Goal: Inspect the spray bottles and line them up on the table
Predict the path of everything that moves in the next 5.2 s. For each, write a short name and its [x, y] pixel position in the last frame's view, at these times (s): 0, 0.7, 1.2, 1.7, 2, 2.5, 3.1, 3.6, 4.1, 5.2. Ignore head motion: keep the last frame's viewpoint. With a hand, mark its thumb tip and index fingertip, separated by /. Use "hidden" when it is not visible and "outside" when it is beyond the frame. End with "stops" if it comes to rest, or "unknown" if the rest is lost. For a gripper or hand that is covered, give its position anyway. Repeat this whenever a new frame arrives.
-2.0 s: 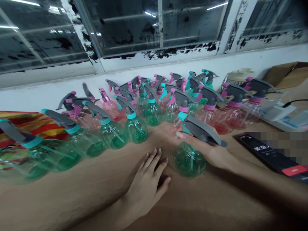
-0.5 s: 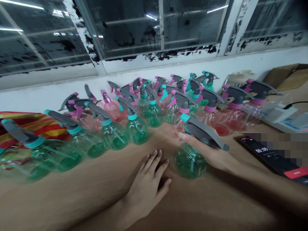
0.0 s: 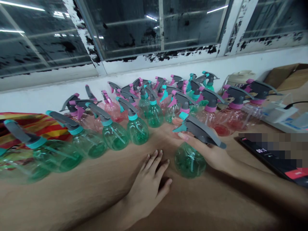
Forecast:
green spray bottle with teal trigger: [192, 151] [193, 151] [194, 152] [193, 153] [193, 152] [166, 132] [157, 125] [158, 122] stops
pink spray bottle with grey handle: [183, 114] [183, 114] [183, 114] [183, 114] [183, 114] [183, 114] [183, 114] [182, 120] [190, 135] [196, 159]
right hand: [180, 137]/[178, 134] [181, 139]/[179, 136] [181, 140]/[177, 133] [181, 152]/[182, 141] [196, 166]/[201, 147] [164, 137]/[172, 126] [157, 132]/[165, 116] [181, 120]/[190, 109] [186, 141]/[197, 131] [182, 147]/[174, 125]

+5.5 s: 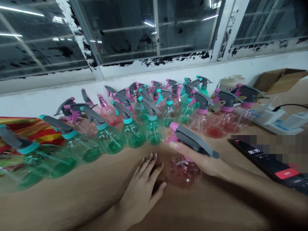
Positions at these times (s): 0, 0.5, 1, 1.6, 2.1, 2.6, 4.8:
right hand: [172, 146]/[170, 143] [173, 148]/[170, 145] [173, 148]/[167, 136] [173, 145]/[172, 144] [175, 146]/[173, 146] [174, 145]/[172, 145] [175, 149]/[169, 133]

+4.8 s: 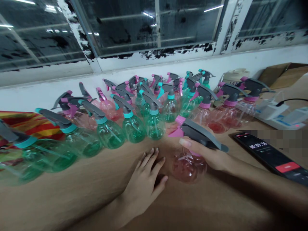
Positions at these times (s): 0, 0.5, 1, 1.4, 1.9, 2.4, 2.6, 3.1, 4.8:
pink spray bottle with grey handle: [192, 155] [191, 158] [190, 160] [188, 163] [182, 136] [175, 121] [175, 119] [178, 117] [178, 117]
pink spray bottle with grey handle: [202, 113] [202, 113] [202, 113] [202, 113] [202, 113] [202, 113] [202, 113] [202, 113] [206, 161]

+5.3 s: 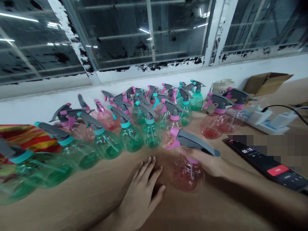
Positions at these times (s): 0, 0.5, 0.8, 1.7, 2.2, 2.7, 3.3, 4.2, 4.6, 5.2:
pink spray bottle with grey handle: [188, 164] [189, 162] [188, 162] [190, 162] [189, 157] [189, 156] [190, 156] stops
right hand: [177, 148]/[173, 149] [180, 146]/[176, 146] [178, 145]/[178, 146] [182, 144]/[186, 149] [179, 140]/[176, 136] [179, 139]/[179, 142] [183, 139]/[178, 137] [182, 138]/[185, 145] [186, 138]/[183, 142] [185, 140]/[185, 141]

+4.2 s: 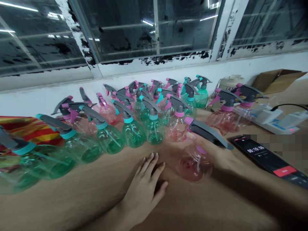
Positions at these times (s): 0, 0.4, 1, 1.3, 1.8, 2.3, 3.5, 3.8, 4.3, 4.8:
pink spray bottle with grey handle: [197, 155] [198, 153] [197, 153] [198, 155] [199, 159] [198, 159] [214, 151] [211, 134] [200, 119] [198, 117]
right hand: [188, 135]/[190, 142] [192, 135]/[188, 139] [191, 137]/[190, 138] [191, 136]/[190, 141] [190, 142]/[189, 143] [193, 150]/[186, 134] [217, 153]/[219, 142] [214, 133]/[216, 125] [200, 115]/[202, 112] [219, 117]/[222, 111]

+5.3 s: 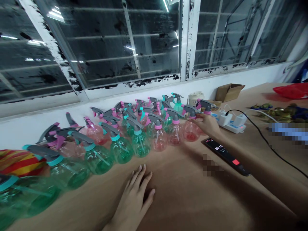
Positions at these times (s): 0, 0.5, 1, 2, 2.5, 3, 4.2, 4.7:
pink spray bottle with grey handle: [192, 125] [197, 147] [181, 169] [173, 165] [168, 163] [168, 162] [167, 166] [167, 166]
right hand: [191, 118]/[194, 119] [197, 140]/[201, 139] [180, 169]/[182, 156] unknown

